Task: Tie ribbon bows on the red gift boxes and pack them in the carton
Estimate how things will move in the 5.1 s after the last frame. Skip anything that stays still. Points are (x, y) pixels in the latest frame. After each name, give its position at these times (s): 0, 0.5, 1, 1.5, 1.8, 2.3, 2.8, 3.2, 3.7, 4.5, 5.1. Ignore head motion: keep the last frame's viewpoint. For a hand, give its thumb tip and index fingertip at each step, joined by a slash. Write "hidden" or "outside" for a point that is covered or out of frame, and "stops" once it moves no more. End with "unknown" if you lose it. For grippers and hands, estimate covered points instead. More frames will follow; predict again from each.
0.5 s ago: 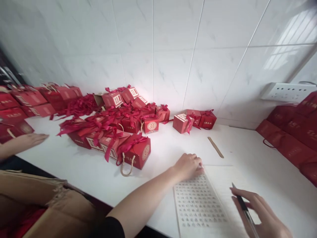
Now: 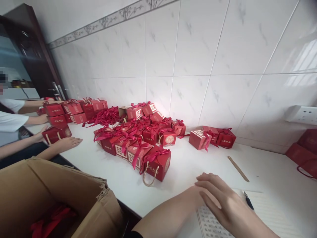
red gift box with ribbon bow and gold rope handles: (158, 164) (158, 164) (167, 161) (219, 161) (217, 166) (217, 164) (220, 170) (217, 170) (215, 170) (214, 175) (212, 172)
right hand: (204, 191)/(193, 186) (163, 175)/(163, 149) (172, 171)/(174, 146) (227, 171)/(245, 147) (229, 175)/(236, 160) (242, 173)/(239, 168) (249, 167)/(245, 173) (242, 167)/(238, 172) (240, 168)/(235, 172) (240, 169)/(235, 175) (224, 190)/(222, 193)

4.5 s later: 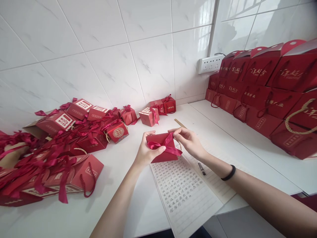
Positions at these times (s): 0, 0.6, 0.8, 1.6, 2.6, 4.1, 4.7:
right hand: (173, 133)/(174, 139) (165, 162)/(165, 164) (157, 171)/(153, 171) (158, 167)/(153, 167) (162, 161)/(155, 156) (166, 163)/(164, 167) (164, 165)/(163, 169)

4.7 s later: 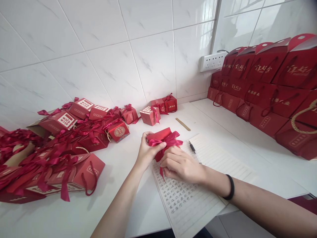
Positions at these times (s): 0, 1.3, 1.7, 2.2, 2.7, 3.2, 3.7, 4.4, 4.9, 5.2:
left hand: (166, 142)/(153, 134) (166, 144)/(155, 134) (164, 142)/(154, 134) (164, 141)/(154, 134) (160, 138)/(156, 134) (156, 138)/(153, 141) (154, 136)/(151, 139) (152, 140)/(151, 142) (156, 137)/(152, 144) (156, 138)/(150, 149)
right hand: (165, 164)/(164, 169) (171, 141)/(180, 147) (173, 149)/(186, 151) (178, 156)/(191, 154) (170, 134)/(179, 140) (171, 134)/(177, 138) (172, 132)/(178, 138) (174, 130)/(181, 138) stops

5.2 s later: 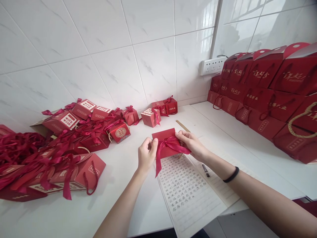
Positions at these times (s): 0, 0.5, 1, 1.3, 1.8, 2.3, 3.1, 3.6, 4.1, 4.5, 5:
red gift box with ribbon bow and gold rope handles: (166, 143) (168, 143) (166, 143) (167, 142) (167, 141) (166, 141) (165, 140) (165, 140) (165, 141) (166, 148) (109, 158)
left hand: (156, 139)/(150, 149) (159, 140)/(152, 150) (154, 137)/(151, 145) (158, 139)/(155, 142) (154, 138)/(154, 142) (159, 141)/(157, 143) (167, 149)/(169, 149) (168, 152)/(171, 152) (145, 135)/(145, 131) (166, 157)/(155, 129) (79, 143)/(108, 155)
right hand: (174, 132)/(181, 141) (173, 153)/(172, 124) (175, 153)/(171, 124) (175, 151)/(171, 125) (176, 151)/(171, 125) (174, 151)/(170, 125) (170, 152)/(173, 124) (170, 153)/(175, 124) (173, 154)/(174, 122) (173, 158)/(175, 120) unknown

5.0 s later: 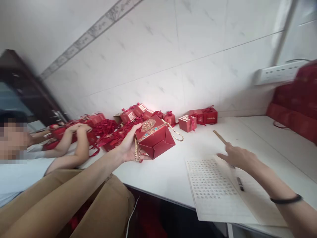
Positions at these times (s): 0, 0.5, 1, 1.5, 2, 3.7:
red gift box with ribbon bow and gold rope handles: (155, 138) (123, 154) (132, 161) (136, 162) (138, 165) (134, 147)
left hand: (144, 125)/(154, 136) (101, 148)/(122, 150) (111, 152)/(134, 147) (117, 153)/(138, 150) (119, 155)/(141, 153) (106, 137)/(129, 132)

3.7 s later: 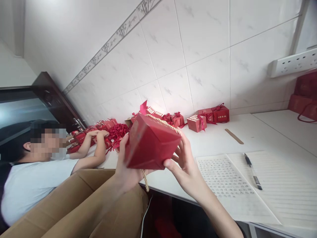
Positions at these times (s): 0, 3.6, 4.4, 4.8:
clear pen with black grip: (253, 171) (253, 171) (261, 168) (273, 187)
right hand: (169, 157)/(178, 127) (192, 237)/outside (257, 166)/(246, 162) (263, 175)/(270, 187)

